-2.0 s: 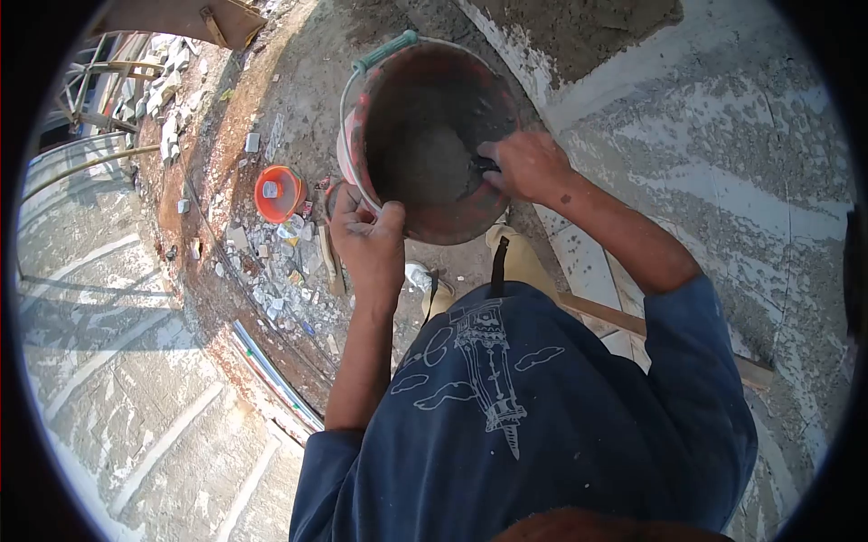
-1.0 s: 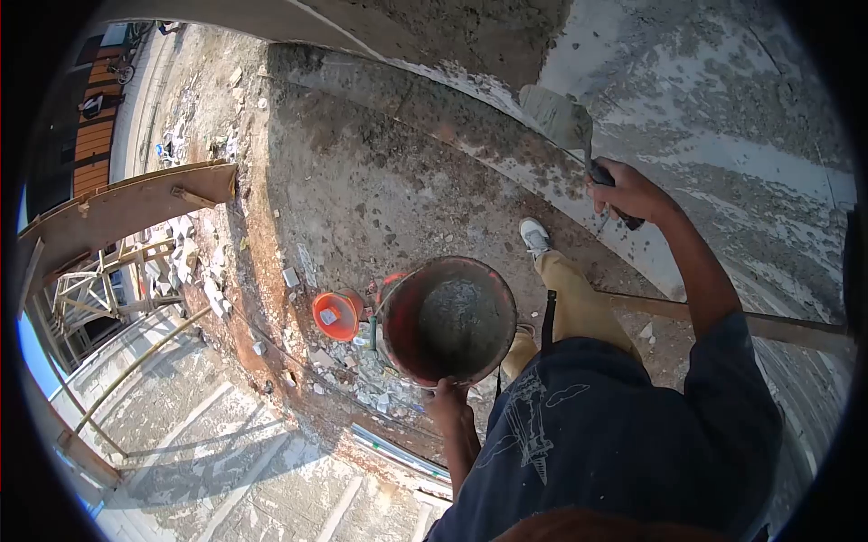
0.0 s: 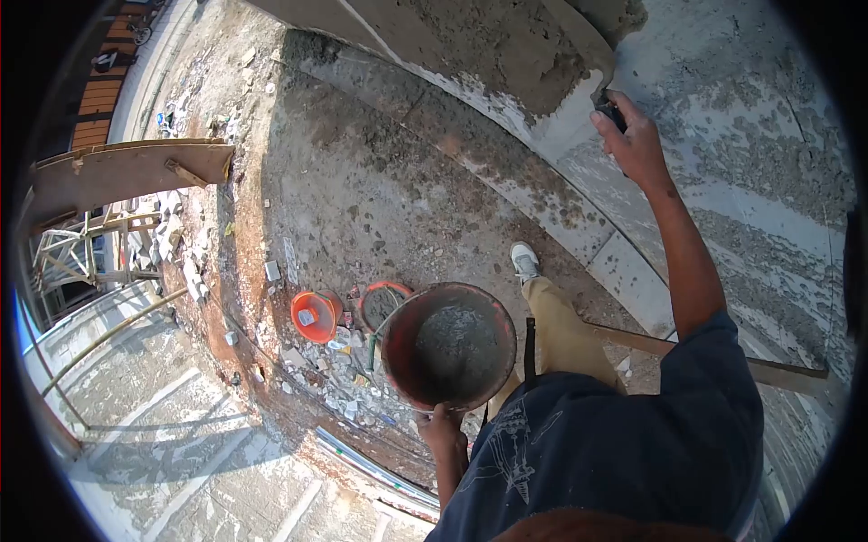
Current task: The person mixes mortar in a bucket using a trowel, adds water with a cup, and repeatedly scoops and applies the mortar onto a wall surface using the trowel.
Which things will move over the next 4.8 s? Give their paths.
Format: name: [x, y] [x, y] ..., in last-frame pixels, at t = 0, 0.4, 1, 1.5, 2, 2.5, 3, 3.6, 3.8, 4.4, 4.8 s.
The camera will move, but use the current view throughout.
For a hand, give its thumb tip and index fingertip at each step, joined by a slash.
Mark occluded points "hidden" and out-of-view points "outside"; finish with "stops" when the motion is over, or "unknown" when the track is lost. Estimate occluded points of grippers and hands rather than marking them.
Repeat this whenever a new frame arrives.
red mortar bucket with green handle grip: [449, 347] [452, 337] [460, 310] [451, 316] [456, 314] [463, 303] [465, 296] [441, 270] [410, 279] [362, 303] [379, 348]
steel trowel with black handle: [594, 68] [551, 121] [621, 95] [550, 93] [569, 89] [588, 145] [589, 147] [460, 244] [438, 222] [401, 290] [394, 374]
left hand: [447, 405]/[432, 397] [462, 397]/[450, 392] [456, 377]/[438, 362] [449, 379]/[429, 364] [449, 371]/[434, 361] [459, 361]/[441, 353] [456, 354]/[441, 344] [432, 326]/[419, 312] [405, 339]/[392, 332] [366, 366]/[352, 360] [380, 409]/[359, 399]
right hand: [594, 112]/[600, 99] [552, 144]/[557, 135] [619, 144]/[620, 129] [553, 127]/[561, 117] [568, 134]/[571, 130] [587, 181]/[594, 174] [588, 187]/[595, 179] [497, 259]/[486, 242] [478, 232]/[458, 213] [433, 295]/[425, 277] [426, 376]/[415, 363]

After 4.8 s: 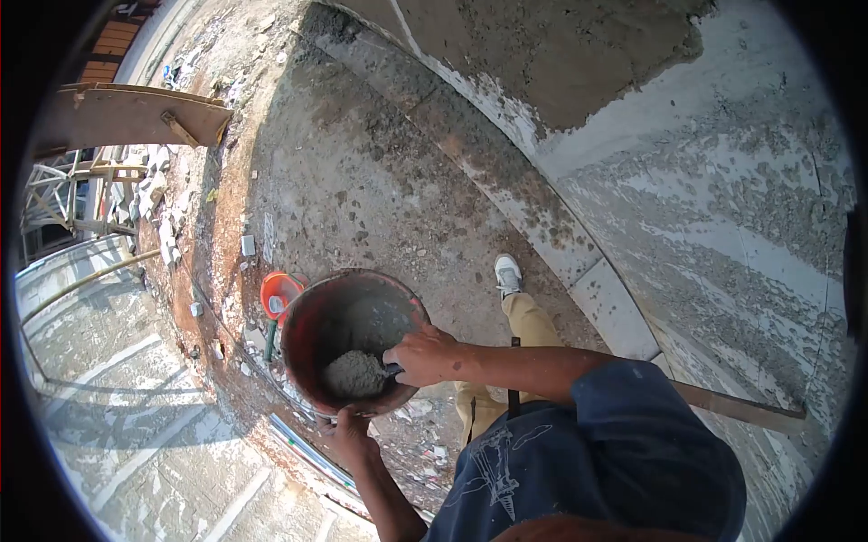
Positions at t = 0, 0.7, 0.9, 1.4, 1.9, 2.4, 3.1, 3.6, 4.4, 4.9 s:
red mortar bucket with green handle grip: [355, 341] [441, 290] [454, 259] [368, 250] [337, 327] [384, 339] [293, 474] [302, 418] [436, 310] [356, 412]
steel trowel with black handle: [369, 373] [533, 193] [495, 221] [428, 220] [348, 351] [548, 80] [322, 360] [327, 434] [527, 210] [388, 330]
left hand: [350, 409]/[326, 394] [426, 343]/[413, 333] [431, 315]/[419, 300] [359, 322]/[348, 323] [331, 398]/[308, 386] [374, 402]/[354, 389] [308, 509]/[286, 501] [312, 477]/[289, 463] [416, 371]/[401, 361] [350, 463]/[332, 456]
right hand: [404, 378]/[393, 364] [580, 220]/[572, 199] [518, 241]/[508, 219] [456, 222]/[446, 202] [388, 352]/[376, 335] [608, 115]/[592, 111] [388, 373]/[385, 354] [365, 438]/[346, 415] [583, 243]/[574, 215] [447, 349]/[437, 328]

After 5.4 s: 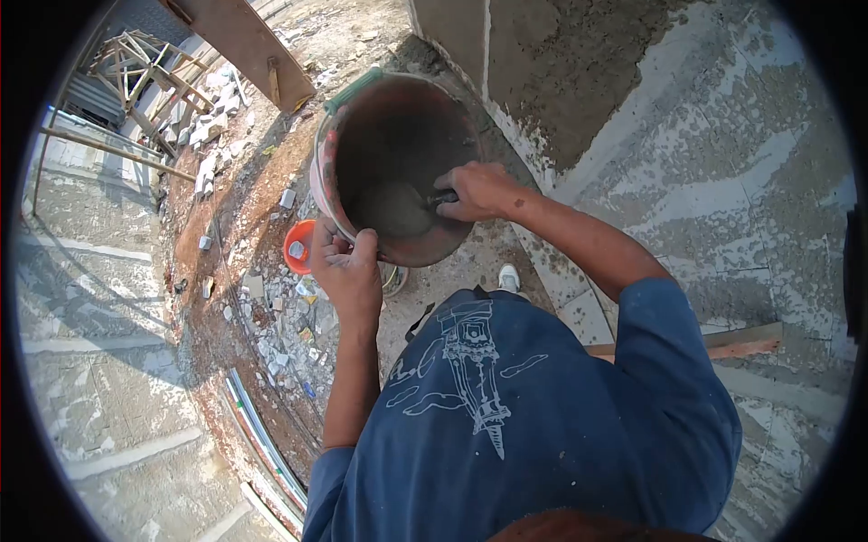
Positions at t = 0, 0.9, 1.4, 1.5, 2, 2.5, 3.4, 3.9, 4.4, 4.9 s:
red mortar bucket with green handle grip: [399, 169] [407, 246] [468, 149] [468, 132] [448, 125] [380, 199] [481, 131] [414, 119] [381, 151] [389, 127]
steel trowel with black handle: [414, 205] [562, 46] [468, 155] [467, 115] [476, 136] [400, 201] [455, 131] [401, 93] [376, 141] [405, 156]
left hand: [370, 230]/[359, 224] [398, 281]/[377, 279] [443, 192]/[428, 179] [445, 177]/[428, 163] [406, 174]/[394, 170] [357, 257]/[334, 248] [432, 130]/[433, 122] [354, 122]/[351, 97] [330, 150]/[324, 151] [334, 125]/[330, 106]
right hand: [448, 211]/[443, 185] [571, 63]/[565, 65] [500, 172]/[491, 165] [515, 138]/[502, 128] [511, 135]/[500, 119] [444, 206]/[425, 190] [485, 159]/[474, 152] [437, 107]/[417, 100] [429, 156]/[403, 150] [450, 154]/[435, 135]

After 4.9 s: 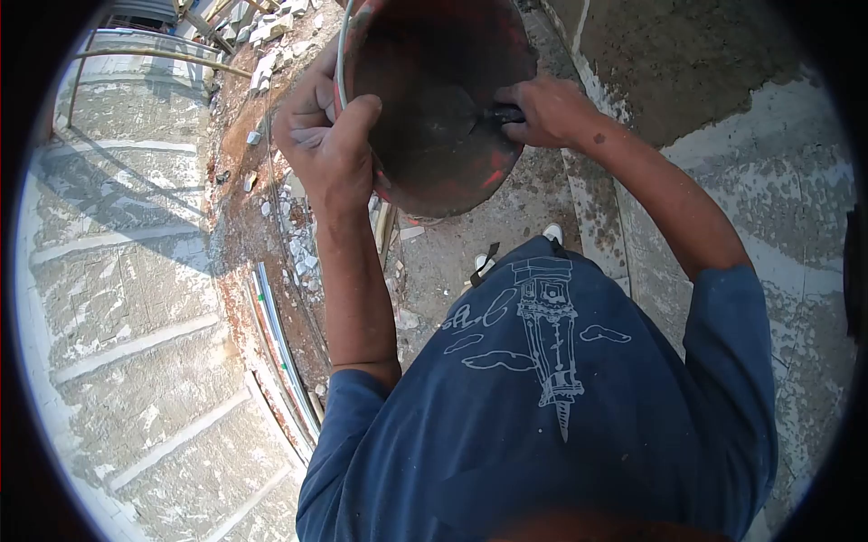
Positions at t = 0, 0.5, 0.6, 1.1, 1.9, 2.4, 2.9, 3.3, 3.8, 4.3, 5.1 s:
red mortar bucket with green handle grip: [437, 103] [387, 156] [389, 165] [463, 127] [431, 103] [393, 146] [405, 148] [379, 118] [406, 106] [384, 66] [481, 107]
steel trowel with black handle: [464, 115] [482, 160] [554, 145] [608, 86] [431, 81] [414, 104] [376, 94] [409, 20] [454, 116] [388, 110] [613, 74]
left hand: [366, 93]/[363, 67] [318, 174]/[308, 157] [325, 183]/[315, 167] [397, 138]/[395, 114] [344, 123]/[347, 50] [319, 149]/[309, 147] [340, 155]/[339, 102] [294, 147]/[276, 72] [322, 101]/[318, 68] [270, 101]/[267, 72] [401, 120]/[393, 83]
right hand: [516, 127]/[504, 98] [534, 174]/[514, 171] [591, 158]/[574, 159] [654, 137]/[641, 105] [481, 130]/[455, 105] [466, 160]/[459, 146] [423, 120]/[413, 102] [466, 51]/[445, 25] [500, 125]/[483, 92] [456, 123]/[434, 90] [663, 124]/[654, 96]

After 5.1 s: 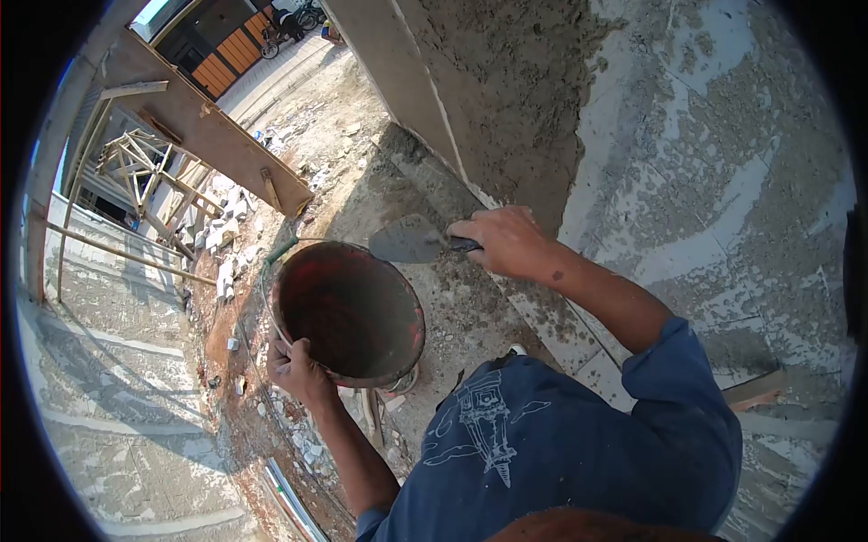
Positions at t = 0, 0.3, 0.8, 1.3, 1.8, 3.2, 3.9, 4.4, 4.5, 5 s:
red mortar bucket with green handle grip: [349, 314] [362, 280] [359, 269] [351, 321] [351, 375] [343, 426] [265, 333] [259, 229] [271, 213] [322, 165]
steel trowel with black handle: [423, 241] [337, 268] [369, 321] [530, 235] [559, 147] [595, 131] [496, 246] [439, 253] [418, 307] [331, 331]
left hand: [303, 343]/[291, 319] [314, 327]/[300, 294] [309, 322]/[294, 263] [297, 350]/[291, 339] [311, 391]/[307, 390] [285, 439]/[285, 438] [216, 298]/[218, 301] [267, 200]/[268, 201] [275, 187]/[277, 188] [288, 154]/[293, 156]
right hand: [477, 251]/[463, 233] [380, 282]/[370, 271] [414, 322]/[390, 303] [554, 241]/[555, 248] [576, 187]/[579, 167] [589, 174]/[608, 162] [492, 256]/[504, 260] [421, 257]/[427, 269] [402, 304]/[405, 312] [325, 323]/[318, 325]

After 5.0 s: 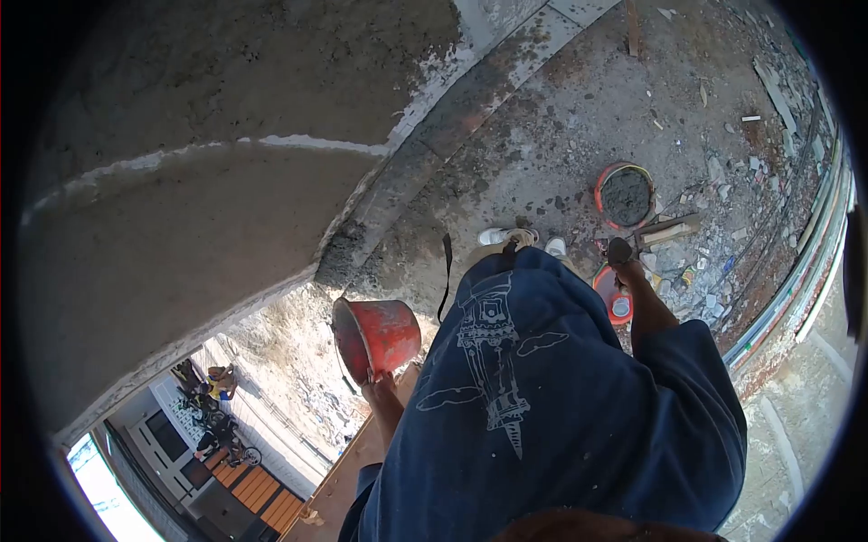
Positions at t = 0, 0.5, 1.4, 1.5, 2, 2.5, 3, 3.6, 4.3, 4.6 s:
red mortar bucket with green handle grip: [376, 339] [423, 405] hidden hidden hidden hidden [501, 405] [501, 405] hidden hidden
steel trowel with black handle: [618, 252] [609, 242] [584, 291] [590, 276] [581, 324] [583, 324] [600, 300] [652, 230] [641, 214] [640, 224]
left hand: [367, 374]/[369, 369] [402, 438]/[406, 429] [447, 355]/[447, 349] [453, 349]/[451, 341] [445, 361]/[442, 358] [445, 365]/[443, 362] [473, 287]/[464, 277] [567, 313]/[561, 294] [559, 294]/[554, 284] [569, 290]/[563, 279]
right hand: [610, 264]/[614, 274] [609, 260]/[611, 261] [576, 309]/[584, 307] [587, 292]/[590, 297] [574, 340]/[583, 340] [576, 340]/[578, 342] [588, 327]/[595, 323] [648, 255]/[652, 245] [628, 231]/[635, 230] [624, 233]/[632, 235]

